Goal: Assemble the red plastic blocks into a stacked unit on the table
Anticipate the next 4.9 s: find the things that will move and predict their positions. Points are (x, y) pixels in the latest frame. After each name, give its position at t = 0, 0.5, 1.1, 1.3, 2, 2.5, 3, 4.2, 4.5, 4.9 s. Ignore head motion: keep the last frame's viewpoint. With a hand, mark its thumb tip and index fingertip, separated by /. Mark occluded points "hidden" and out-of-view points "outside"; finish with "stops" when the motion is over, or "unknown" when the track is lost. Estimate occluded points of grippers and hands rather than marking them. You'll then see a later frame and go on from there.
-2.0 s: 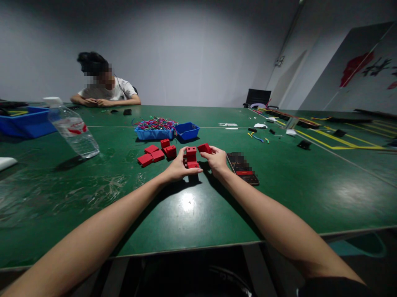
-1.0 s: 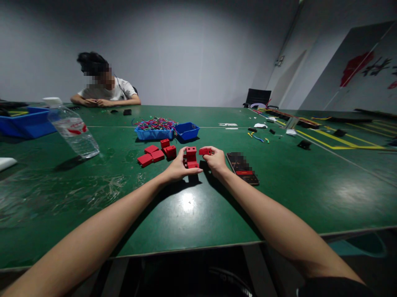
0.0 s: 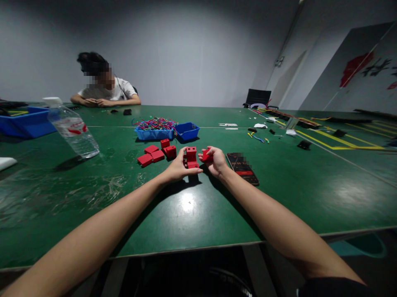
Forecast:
flat red plastic block: (207, 156) (206, 156) (206, 152) (206, 154) (206, 146) (199, 145) (192, 152) (193, 155) stops
right hand: (208, 154)/(209, 146) (211, 147)/(208, 149) (201, 152)/(208, 143) (204, 148)/(211, 143) (198, 149)/(207, 141) (193, 149)/(196, 141) (193, 161)/(191, 146) (193, 163)/(192, 148) stops

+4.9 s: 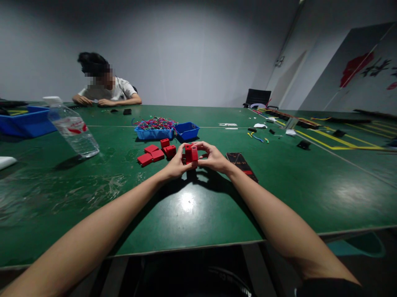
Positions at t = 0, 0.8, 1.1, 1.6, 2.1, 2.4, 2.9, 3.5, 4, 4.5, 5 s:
red stepped plastic base block: (189, 157) (189, 157) (190, 157) (190, 157) (190, 158) (190, 159) (191, 159) (190, 163) stops
left hand: (199, 165)/(192, 146) (199, 167)/(193, 146) (199, 167)/(192, 146) (198, 168)/(192, 146) (199, 167)/(192, 146) (197, 164)/(191, 146) (198, 165)/(195, 147) (164, 147)/(162, 145) (170, 161)/(164, 163) (185, 169)/(188, 160) (186, 166)/(188, 150)
right hand: (193, 163)/(193, 149) (194, 164)/(193, 151) (195, 166)/(194, 151) (192, 159)/(193, 144) (192, 158)/(191, 145) (191, 158)/(190, 147) (192, 159)/(192, 148) (189, 161)/(191, 151) (189, 161)/(191, 152) (191, 159)/(192, 158) (191, 159)/(191, 157)

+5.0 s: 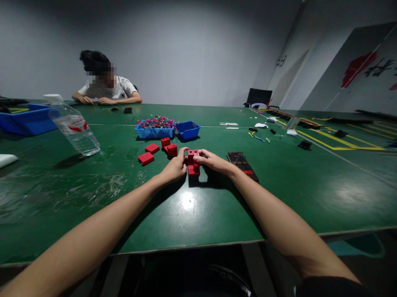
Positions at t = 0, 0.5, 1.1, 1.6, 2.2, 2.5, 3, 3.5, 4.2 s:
left hand: (187, 165)/(190, 149) (199, 180)/(196, 149) (199, 176)/(192, 147) stops
right hand: (193, 158)/(193, 155) (194, 157)/(194, 157) (202, 157)/(204, 146) (204, 153)/(207, 141) (212, 149)/(207, 140) (207, 149)/(207, 141) (201, 147)/(205, 142) (206, 139)/(206, 144) (207, 144)/(206, 144)

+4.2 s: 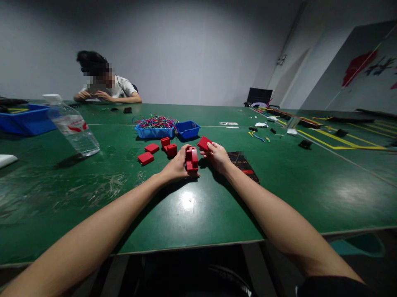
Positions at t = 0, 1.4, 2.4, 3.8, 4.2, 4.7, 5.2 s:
flat red plastic block: (204, 144) (207, 146) (206, 146) (194, 154) stops
left hand: (199, 177)/(193, 146) (199, 177)/(193, 146) (200, 177)/(193, 146) (200, 175)/(199, 158) (199, 177)/(198, 158) (200, 176)/(199, 156) (201, 177)/(196, 150)
right hand: (207, 144)/(206, 143) (212, 134)/(205, 145) (205, 150)/(205, 147) (183, 166)/(192, 147) (181, 164)/(188, 149) (184, 161)/(194, 149) (185, 167)/(188, 153)

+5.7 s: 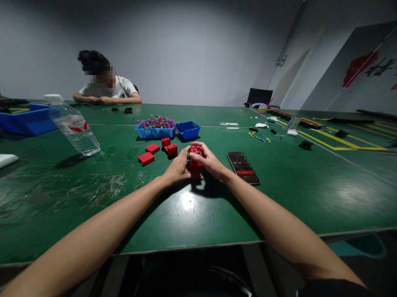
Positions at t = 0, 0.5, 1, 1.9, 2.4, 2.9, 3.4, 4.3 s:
red stepped plastic base block: (195, 164) (195, 164) (196, 165) (195, 165) (194, 165) (194, 164) (207, 152) (213, 145)
flat red plastic block: (199, 154) (199, 155) (200, 157) (199, 158) (198, 159) (197, 160) (210, 146) (216, 139)
flat red plastic block: (194, 153) (194, 155) (194, 156) (194, 157) (193, 159) (192, 160) (206, 146) (212, 139)
left hand: (201, 178)/(196, 146) (199, 177)/(197, 149) (196, 153)/(194, 151) (196, 155)/(192, 151) (196, 153)/(192, 152) (193, 151)/(189, 147) (201, 172)/(201, 162) (201, 174)/(201, 166)
right hand: (191, 155)/(191, 145) (188, 161)/(192, 145) (189, 163)/(189, 150) (188, 163)/(188, 151) (186, 165)/(189, 153) (189, 178)/(188, 146) (202, 156)/(208, 137) (208, 153)/(208, 147)

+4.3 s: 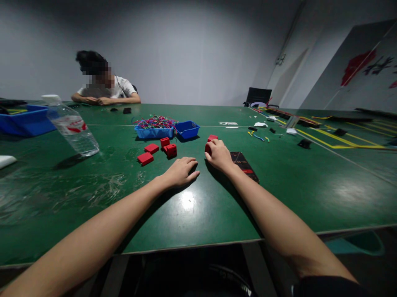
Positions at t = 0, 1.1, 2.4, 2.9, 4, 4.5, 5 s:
red stepped plastic base block: (169, 148) (168, 146) (192, 155) (190, 153) (193, 154) (194, 157) (192, 158)
left hand: (199, 173)/(199, 165) (182, 159)/(173, 141) (188, 163)/(186, 158) (195, 163)/(192, 156) (185, 154)/(187, 152) (191, 158)/(192, 159) (188, 154)/(190, 162)
right hand: (206, 152)/(206, 146) (203, 163)/(198, 155) (203, 163)/(198, 155) (203, 163)/(197, 162) (192, 160)/(196, 157) (192, 155)/(195, 158) (192, 156)/(194, 158)

